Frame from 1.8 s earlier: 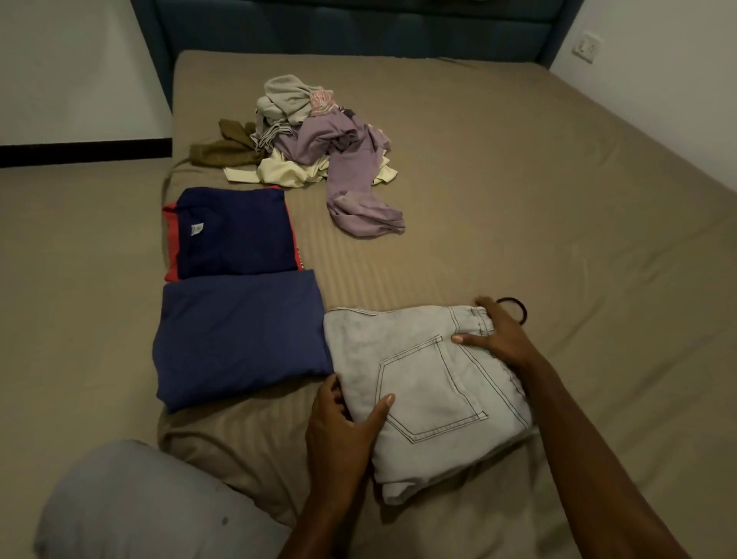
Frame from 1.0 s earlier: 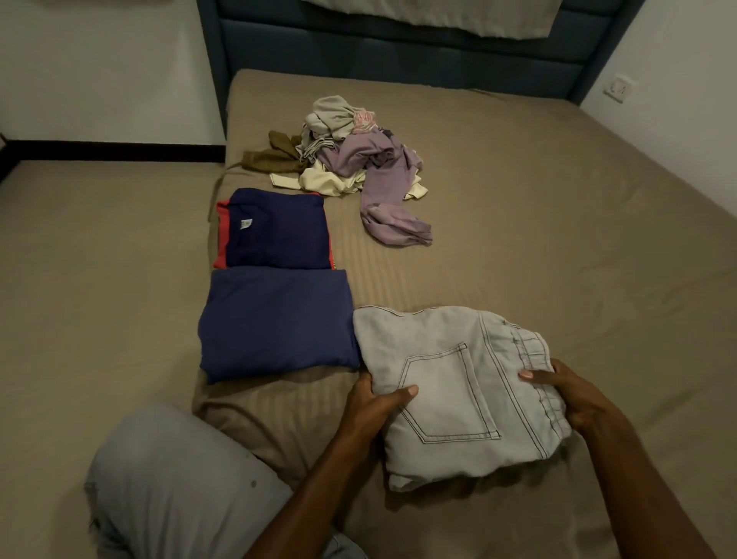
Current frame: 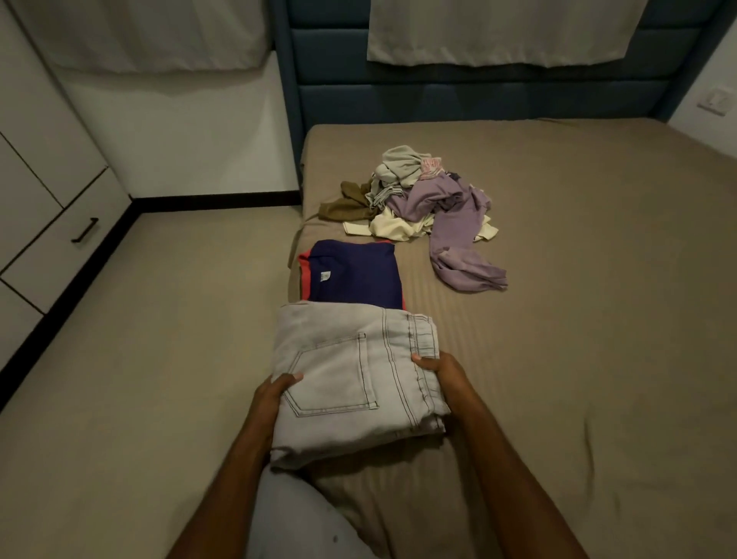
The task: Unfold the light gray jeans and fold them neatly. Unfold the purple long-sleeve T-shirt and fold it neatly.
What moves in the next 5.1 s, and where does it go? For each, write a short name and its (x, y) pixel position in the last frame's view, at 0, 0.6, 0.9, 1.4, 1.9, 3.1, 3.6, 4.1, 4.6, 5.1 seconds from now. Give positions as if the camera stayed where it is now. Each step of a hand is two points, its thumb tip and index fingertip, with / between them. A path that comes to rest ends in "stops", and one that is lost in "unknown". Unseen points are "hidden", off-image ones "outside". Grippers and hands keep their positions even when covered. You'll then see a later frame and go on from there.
purple long-sleeve T-shirt: (456, 222) (456, 222) (456, 222) (456, 222) (460, 219) (491, 318) (490, 331) (509, 341) (482, 325) (491, 307)
left hand: (306, 375)/(302, 369) (298, 342)/(274, 336) (341, 347)/(320, 321) (343, 347)/(319, 322) (440, 323)/(422, 287) (564, 468)/(537, 446) (524, 403)/(510, 379) (504, 391)/(513, 385) (509, 378)/(508, 380) (536, 324)/(536, 323)
right hand: (411, 365)/(408, 356) (410, 340)/(434, 318) (374, 346)/(393, 319) (377, 347)/(395, 319) (459, 300)/(472, 267) (526, 504)/(534, 508) (531, 388)/(533, 390) (566, 409)/(579, 409) (528, 425)/(510, 393) (530, 317)/(515, 306)

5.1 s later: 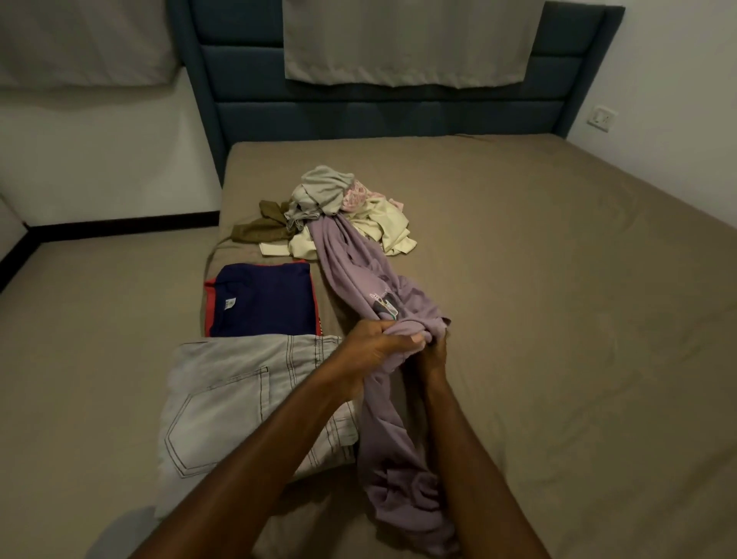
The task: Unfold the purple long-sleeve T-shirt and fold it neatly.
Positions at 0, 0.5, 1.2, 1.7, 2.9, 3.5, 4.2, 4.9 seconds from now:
purple long-sleeve T-shirt: (391, 323) (389, 315) (508, 246) (615, 255) outside (524, 434) (506, 423) (486, 404)
left hand: (420, 339)/(423, 337) (411, 266)/(418, 266) (364, 23)/(351, 53) outside (523, 4)/(506, 52) (456, 277)/(462, 259) (447, 300)/(436, 289) (427, 299)/(430, 294)
right hand: (436, 327)/(424, 318) (473, 276)/(467, 263) outside outside unknown

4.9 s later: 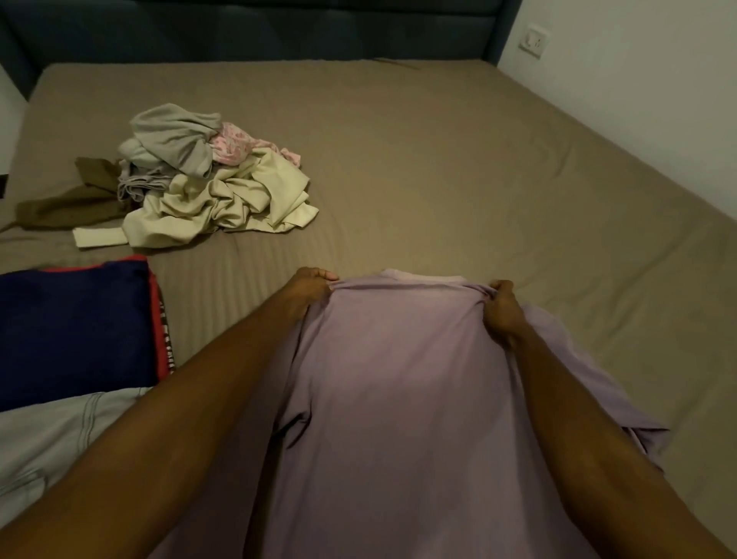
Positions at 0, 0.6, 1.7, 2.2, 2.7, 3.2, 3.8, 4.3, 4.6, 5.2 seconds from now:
purple long-sleeve T-shirt: (403, 426) (432, 541) outside outside outside outside outside outside outside outside
left hand: (330, 289)/(334, 282) outside/(348, 505) outside outside outside outside outside outside outside outside
right hand: (484, 302)/(494, 286) outside/(579, 552) outside outside outside outside outside outside outside/(327, 521) (433, 472)/(459, 414)

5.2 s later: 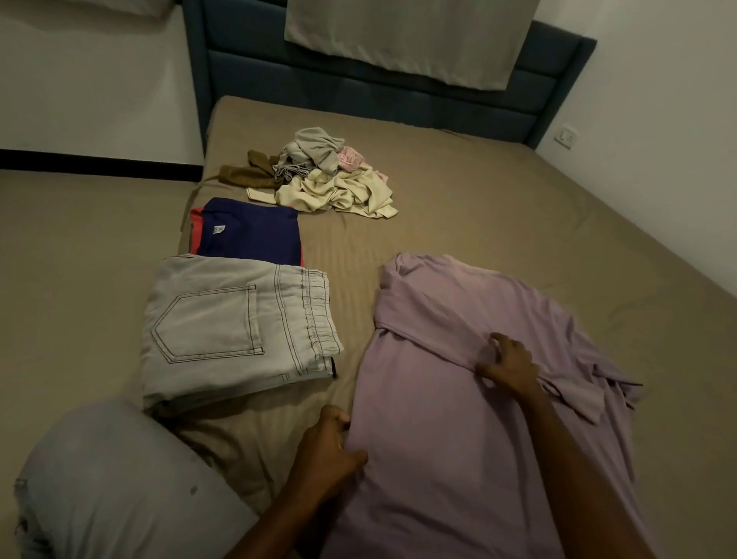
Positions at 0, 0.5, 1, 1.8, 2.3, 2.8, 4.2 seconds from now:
purple long-sleeve T-shirt: (478, 403) (482, 397) (526, 405) (532, 417) (519, 431) (524, 427) (522, 410)
left hand: (371, 455)/(350, 431) (401, 459)/(388, 410) (512, 513)/(482, 446) (476, 498)/(441, 475) (451, 522)/(398, 542) (471, 452)/(454, 469) (450, 412)/(465, 434)
right hand: (471, 366)/(491, 340) (505, 303)/(506, 308) (593, 308)/(601, 317) (463, 331)/(473, 318) (507, 346)/(520, 338) (595, 366)/(612, 378) (498, 466)/(481, 444)

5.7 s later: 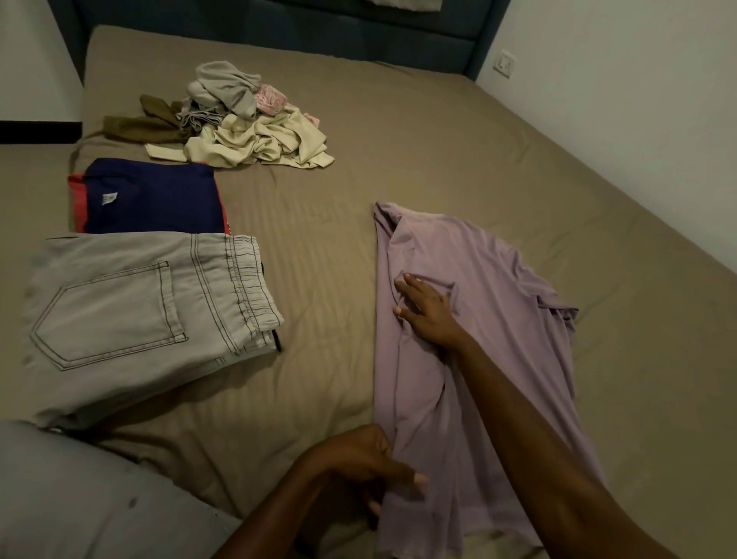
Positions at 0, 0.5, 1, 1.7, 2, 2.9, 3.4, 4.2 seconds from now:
purple long-sleeve T-shirt: (472, 369) (474, 354) (464, 333) (471, 311) (472, 310) (469, 310) (484, 358) (482, 377)
left hand: (428, 484)/(404, 491) (411, 453)/(399, 430) (417, 376)/(398, 366) (414, 356)/(397, 358) (409, 344)/(396, 339) (405, 372)/(383, 354) (386, 428)/(381, 375) (416, 506)/(393, 404)
right hand: (398, 307)/(399, 284) (394, 256)/(398, 264) (405, 226)/(405, 235) (390, 215)/(397, 231) (399, 210)/(396, 221) (372, 229)/(381, 226) (406, 296)/(420, 275) (415, 430)/(429, 385)

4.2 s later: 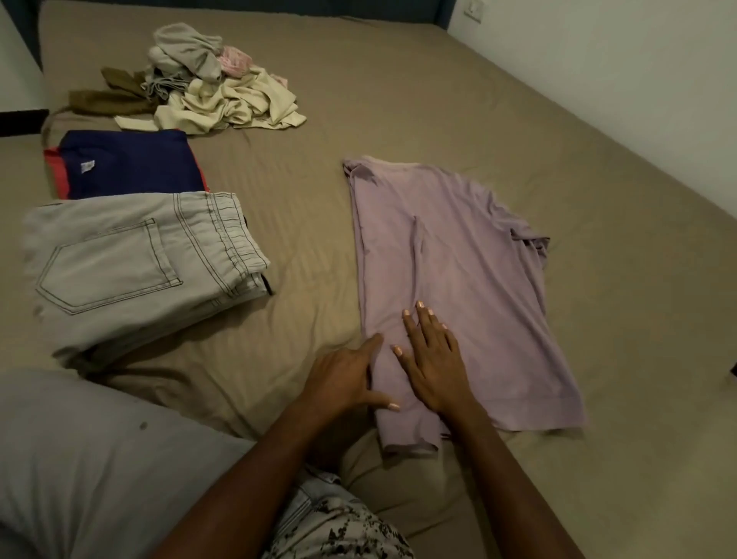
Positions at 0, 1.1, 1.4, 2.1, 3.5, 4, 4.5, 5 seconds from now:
purple long-sleeve T-shirt: (455, 294) (436, 292) (431, 286) (422, 276) (417, 281) (412, 271) (410, 277) (411, 286)
left hand: (403, 406)/(379, 330) (460, 344)/(460, 321) (465, 310)/(465, 301) (410, 261)/(402, 221) (340, 210)/(349, 222) (347, 171)/(344, 191) (279, 216)/(279, 229) (299, 250)/(283, 231)
right hand: (399, 346)/(410, 310) (514, 305)/(534, 318) (533, 282)/(537, 290) (468, 264)/(474, 262) (479, 300)/(479, 298) (488, 295)/(486, 295) (442, 298)/(458, 286) (444, 380)/(458, 367)

